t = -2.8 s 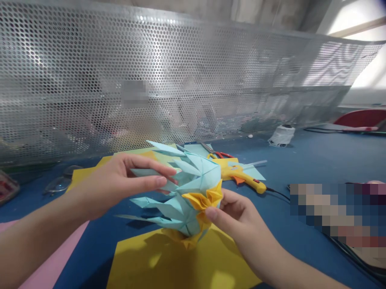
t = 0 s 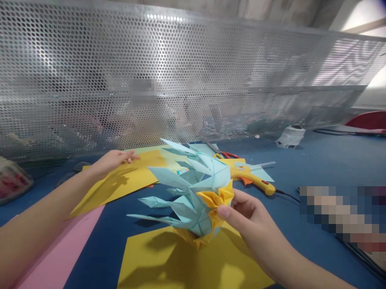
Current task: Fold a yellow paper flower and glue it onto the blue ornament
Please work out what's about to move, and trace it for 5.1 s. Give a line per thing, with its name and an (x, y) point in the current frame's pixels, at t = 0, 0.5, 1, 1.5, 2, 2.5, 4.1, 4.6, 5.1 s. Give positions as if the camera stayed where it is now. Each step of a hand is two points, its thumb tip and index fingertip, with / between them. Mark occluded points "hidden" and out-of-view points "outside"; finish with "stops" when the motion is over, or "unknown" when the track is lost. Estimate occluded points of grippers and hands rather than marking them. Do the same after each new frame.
blue origami ornament with yellow flowers: (197, 194) (197, 194) (199, 191) (203, 189) (204, 184) (203, 185) (203, 186) stops
right hand: (222, 200)/(220, 205) (222, 201)/(221, 207) (223, 202)/(217, 200) (224, 207)/(235, 217) (225, 200)/(219, 195) (225, 203)/(218, 189) (222, 204)/(221, 206) (223, 204)/(215, 193) (220, 207)/(233, 219)

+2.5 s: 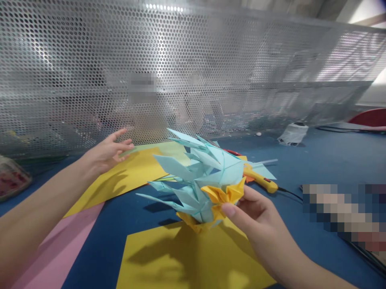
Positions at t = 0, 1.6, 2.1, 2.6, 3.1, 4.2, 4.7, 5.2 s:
left hand: (141, 134)/(143, 128) (182, 167)/(188, 176) (175, 151)/(175, 170) (197, 177)/(200, 186) (192, 173)/(191, 177) (89, 118)/(118, 146) (191, 246)/(163, 220) (195, 209)/(185, 212)
right hand: (227, 201)/(219, 187) (224, 203)/(223, 205) (225, 202)/(217, 191) (222, 205)/(236, 217) (220, 204)/(237, 217) (225, 197)/(218, 191) (233, 180)/(230, 188) (233, 179)/(228, 182)

